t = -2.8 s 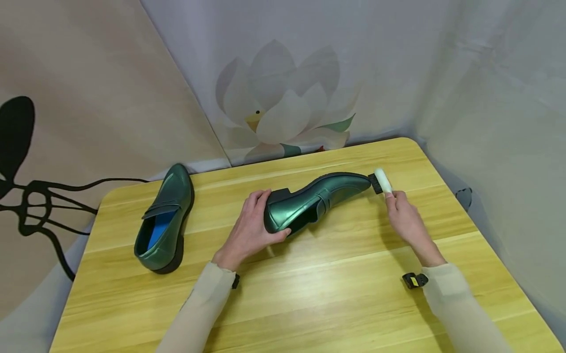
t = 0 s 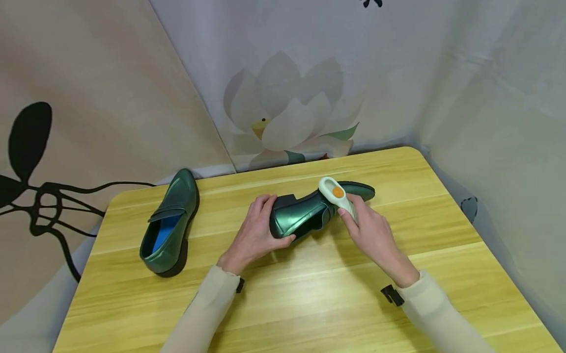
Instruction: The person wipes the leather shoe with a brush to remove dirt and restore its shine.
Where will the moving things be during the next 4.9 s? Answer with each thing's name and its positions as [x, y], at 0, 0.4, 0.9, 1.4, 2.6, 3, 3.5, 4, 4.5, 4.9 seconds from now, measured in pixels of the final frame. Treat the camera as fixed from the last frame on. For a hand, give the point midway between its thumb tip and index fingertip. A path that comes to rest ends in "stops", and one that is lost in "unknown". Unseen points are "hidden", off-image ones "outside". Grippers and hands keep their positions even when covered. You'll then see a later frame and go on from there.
white shoe brush with orange button: [336, 194] [336, 198] [330, 203] [305, 221] [319, 194] [329, 193] [336, 194] [362, 187] [364, 185] [356, 186]
right hand: [339, 202] [341, 206] [335, 211] [312, 226] [318, 207] [331, 203] [341, 202] [360, 198] stops

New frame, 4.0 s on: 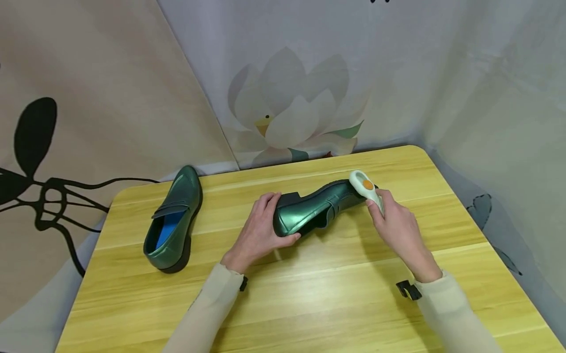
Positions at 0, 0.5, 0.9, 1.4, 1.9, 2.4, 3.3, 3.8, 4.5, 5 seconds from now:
white shoe brush with orange button: [366, 186] [369, 184] [360, 184] [380, 183] [387, 186] [389, 188] [390, 192] [386, 182] stops
right hand: [364, 197] [367, 194] [362, 194] [380, 192] [389, 194] [392, 196] [389, 205] [385, 195] stops

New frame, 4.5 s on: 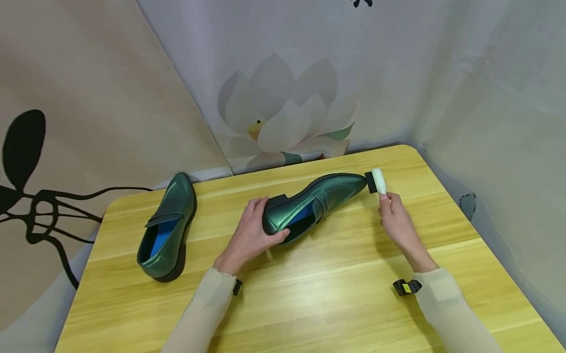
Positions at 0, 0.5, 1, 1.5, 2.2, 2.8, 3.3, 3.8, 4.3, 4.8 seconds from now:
white shoe brush with orange button: [378, 182] [377, 182] [382, 181] [373, 185] [350, 187] [373, 187] [379, 186] [374, 185] [342, 195] [331, 196]
left hand: [274, 213] [271, 212] [266, 211] [266, 208] [269, 203] [266, 198] [271, 207] stops
right hand: [377, 196] [378, 193] [384, 192] [373, 193] [351, 194] [374, 195] [379, 194] [375, 193] [344, 204] [333, 206]

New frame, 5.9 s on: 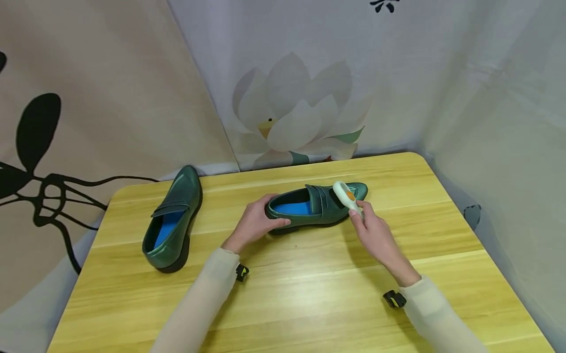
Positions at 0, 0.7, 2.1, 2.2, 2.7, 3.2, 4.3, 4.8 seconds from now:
green leather loafer: [316, 207] [314, 208] [302, 201] [294, 200] [246, 202] [224, 208] stops
white shoe brush with orange button: [347, 196] [373, 192] [380, 192] [379, 191] [371, 190] [367, 190] [359, 192] [360, 193]
left hand: [280, 207] [286, 185] [280, 207] [271, 208] [225, 212] [210, 224] [223, 225] [189, 199]
right hand: [347, 206] [375, 203] [382, 204] [381, 203] [374, 202] [369, 202] [362, 204] [362, 205]

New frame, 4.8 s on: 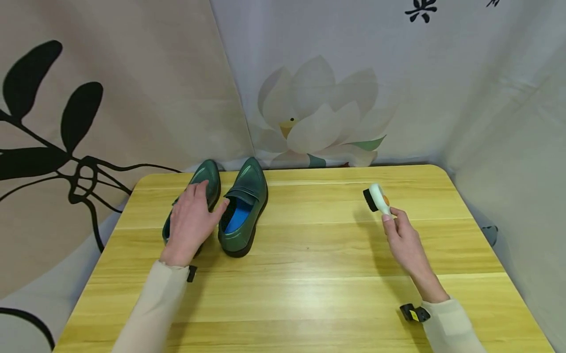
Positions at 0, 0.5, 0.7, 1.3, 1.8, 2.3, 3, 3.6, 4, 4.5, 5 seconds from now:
green leather loafer: [192, 207] [194, 207] [194, 207] [196, 207] [193, 208] [182, 195] [198, 169] [263, 174] [297, 192] [319, 212] [326, 217]
white shoe brush with orange button: [378, 200] [379, 200] [379, 200] [380, 200] [381, 200] [382, 201] [387, 201] [396, 203] [401, 201] [403, 202] [397, 201]
left hand: [210, 192] [188, 200] [188, 205] [186, 213] [181, 212] [167, 201] [182, 175] [248, 175] [282, 190] [306, 206] [314, 209]
right hand: [380, 212] [381, 212] [381, 212] [382, 213] [383, 212] [384, 214] [388, 214] [398, 215] [402, 214] [404, 215] [399, 213]

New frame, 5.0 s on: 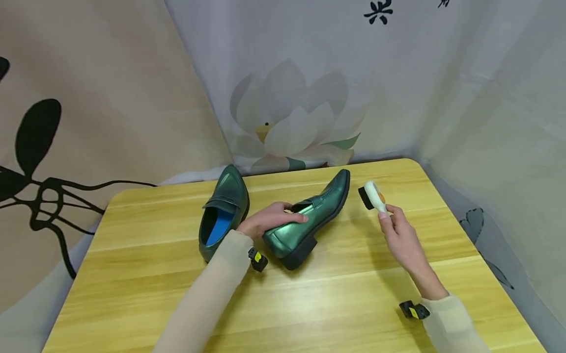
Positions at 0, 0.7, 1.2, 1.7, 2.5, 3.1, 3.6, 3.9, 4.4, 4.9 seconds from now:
green leather loafer: [306, 219] [306, 217] [305, 215] [312, 213] [320, 212] stops
white shoe brush with orange button: [373, 197] [352, 197] [348, 196] [352, 197] [353, 201] [308, 233] [300, 232] [313, 214] [330, 212] [332, 216]
left hand: [295, 212] [291, 209] [279, 212] [289, 210] [301, 203] [295, 195] [291, 193] [290, 192] [293, 195] [297, 205]
right hand: [376, 209] [353, 205] [350, 205] [354, 206] [354, 210] [314, 236] [308, 233] [311, 225] [327, 225] [334, 225]

